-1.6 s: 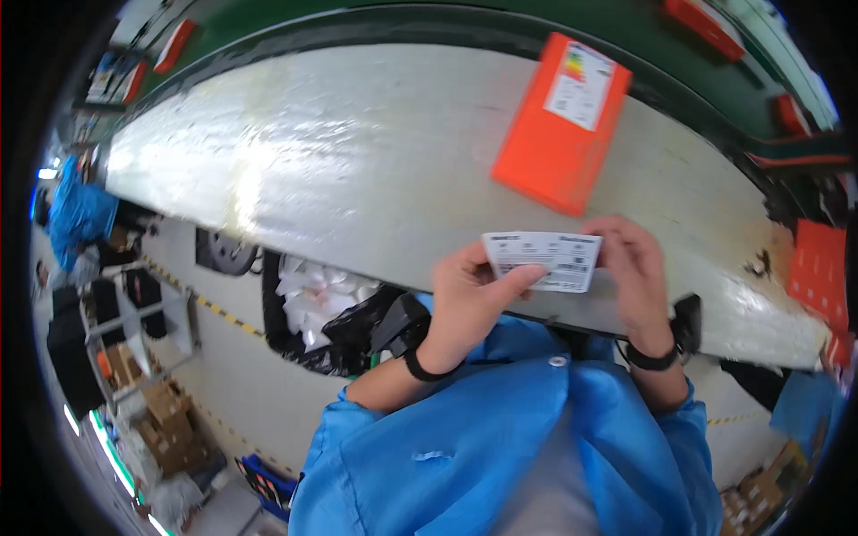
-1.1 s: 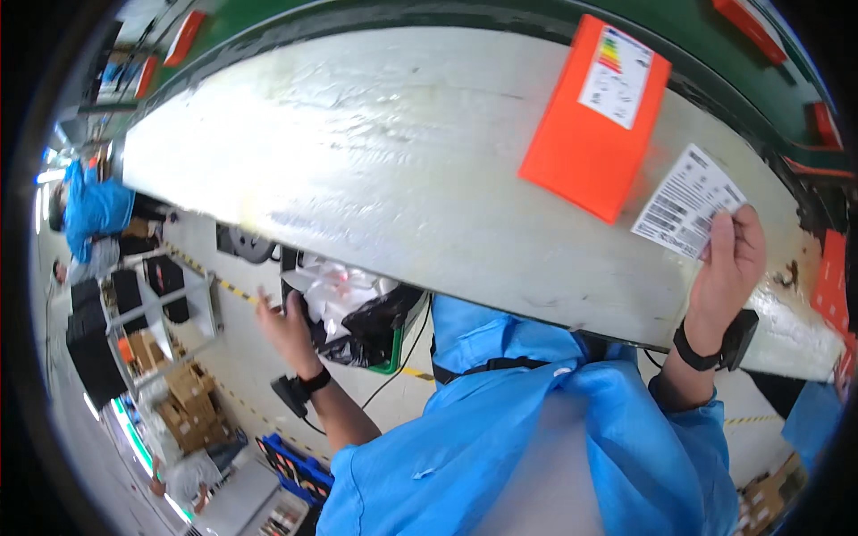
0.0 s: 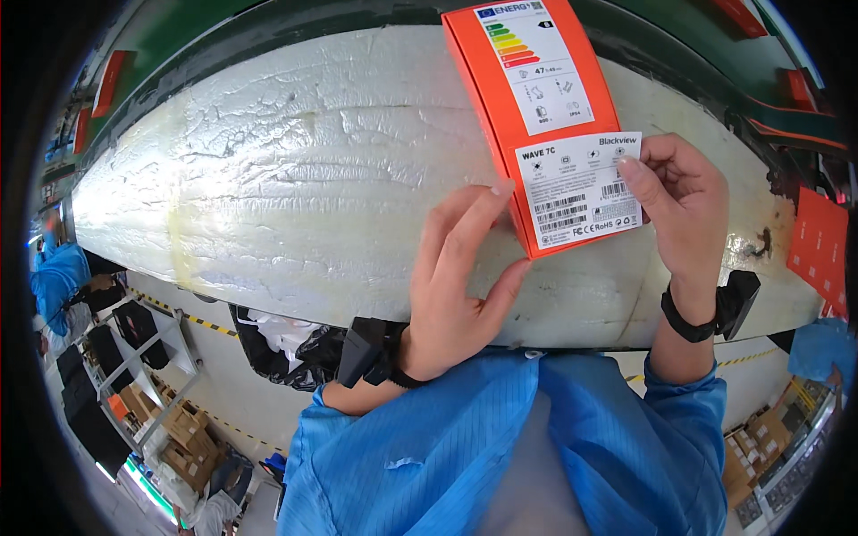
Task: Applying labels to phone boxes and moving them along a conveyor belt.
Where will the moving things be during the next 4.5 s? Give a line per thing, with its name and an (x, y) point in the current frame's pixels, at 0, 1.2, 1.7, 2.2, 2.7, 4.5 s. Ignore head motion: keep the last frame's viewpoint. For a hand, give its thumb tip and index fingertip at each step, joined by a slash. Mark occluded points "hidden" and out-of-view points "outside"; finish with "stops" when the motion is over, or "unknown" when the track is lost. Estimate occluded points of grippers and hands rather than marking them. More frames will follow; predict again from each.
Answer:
orange phone box: (534, 123) (534, 123) (534, 123) (548, 97) outside (725, 13)
orange phone box: (110, 83) (110, 83) (110, 83) (110, 83) (110, 83) (146, 41)
white barcode label: (581, 189) (580, 193) (576, 191) (571, 162) outside hidden
left hand: (520, 263)/(501, 184) (515, 266)/(542, 216) (515, 268)/(543, 218) (511, 255)/(529, 214) (608, 26)/outside (159, 57)/(117, 73)
right hand: (620, 163)/(621, 160) (618, 168)/(625, 169) (615, 168)/(622, 165) (502, 306)/(520, 181) (727, 148)/(703, 128) unknown

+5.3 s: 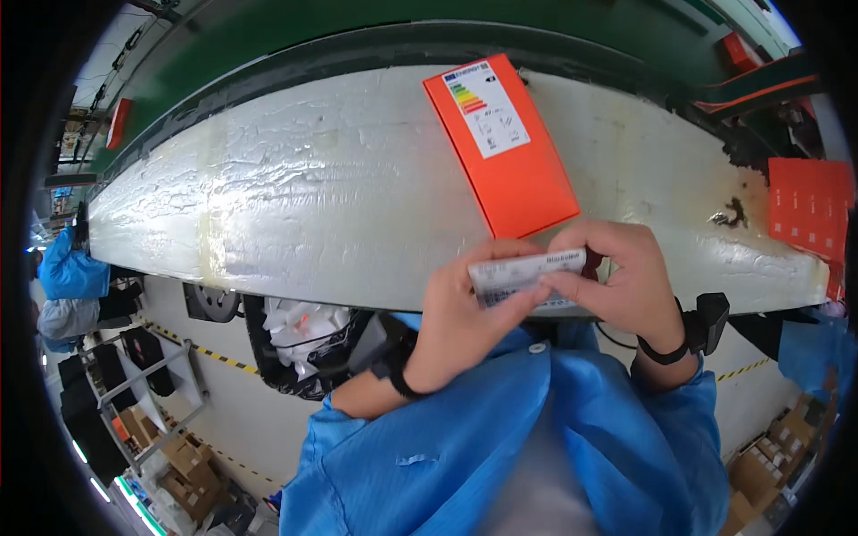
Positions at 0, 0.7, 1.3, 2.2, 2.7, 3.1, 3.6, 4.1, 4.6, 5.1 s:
orange phone box: (500, 145) (500, 145) (500, 145) (500, 145) (500, 145) (500, 145) (500, 145) (503, 133) outside outside
white barcode label: (528, 280) (455, 282) (569, 130) (529, 197) (530, 198) (527, 198) (514, 191) (532, 162) outside outside
left hand: (536, 288)/(504, 233) (485, 277)/(479, 262) (266, 331)/(237, 319) (461, 267)/(457, 234) (467, 267)/(467, 234) (478, 267)/(483, 229) (478, 266)/(487, 224) (488, 257)/(496, 208) (556, 9)/outside outside
right hand: (560, 260)/(560, 239) (517, 259)/(505, 245) (611, 141)/(614, 127) (555, 178)/(562, 170) (555, 178)/(562, 170) (554, 180)/(564, 172) (552, 182)/(563, 175) (509, 265)/(525, 168) (616, 162)/(621, 138) (615, 166)/(614, 154)

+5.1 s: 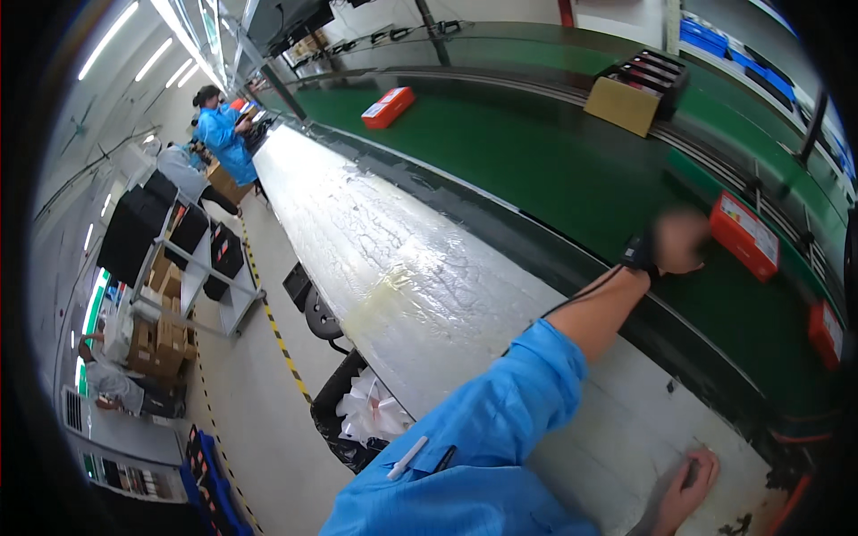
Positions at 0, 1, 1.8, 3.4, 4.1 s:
orange phone box: (387, 107) (402, 110) (618, 447) (618, 458) (618, 458)
white barcode label: hidden (393, 111) (624, 461) (614, 492) (610, 493)
left hand: (697, 264)/(702, 220) (397, 121)/(379, 112) (587, 511)/(593, 478) (350, 409)/(333, 387) (547, 500)/(578, 480)
right hand: (686, 466)/(693, 457) (584, 448)/(594, 436) (644, 456)/(651, 442) (643, 492)/(646, 487) (633, 492)/(638, 488)

